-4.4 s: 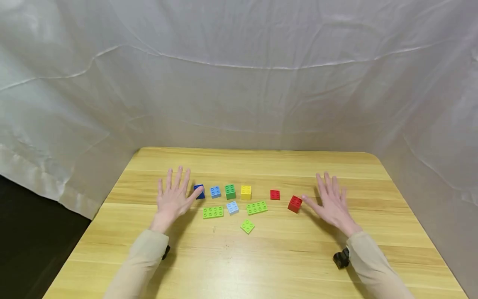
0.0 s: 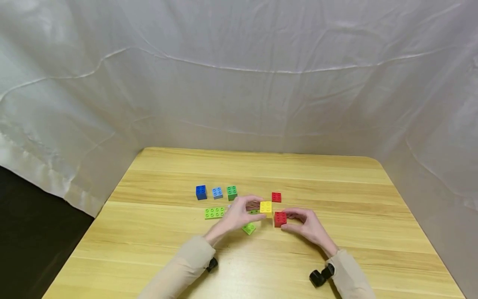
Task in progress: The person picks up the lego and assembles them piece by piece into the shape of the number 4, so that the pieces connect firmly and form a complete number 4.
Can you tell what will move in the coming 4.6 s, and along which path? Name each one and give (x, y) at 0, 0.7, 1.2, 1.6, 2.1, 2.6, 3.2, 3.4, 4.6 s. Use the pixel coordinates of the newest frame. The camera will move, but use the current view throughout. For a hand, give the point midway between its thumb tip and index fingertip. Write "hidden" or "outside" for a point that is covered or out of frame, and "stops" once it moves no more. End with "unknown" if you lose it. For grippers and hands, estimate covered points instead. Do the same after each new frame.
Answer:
tall red square brick: (280, 218) (273, 225) (272, 226) (272, 226) (272, 227) (272, 227) (272, 227) (272, 227) (276, 227)
yellow square brick: (266, 208) (272, 213) (273, 214) (274, 214) stops
left hand: (267, 209) (274, 214) (274, 215) (274, 215) (275, 216) (275, 217) (275, 216) (275, 216) (262, 209)

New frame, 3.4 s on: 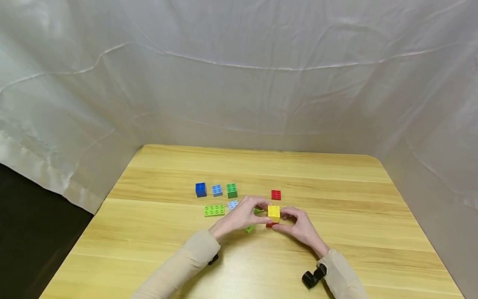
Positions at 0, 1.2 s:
left hand: (275, 214) (262, 207)

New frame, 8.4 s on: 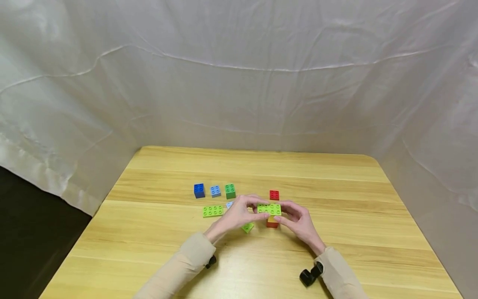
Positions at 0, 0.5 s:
left hand: (271, 210) (258, 209)

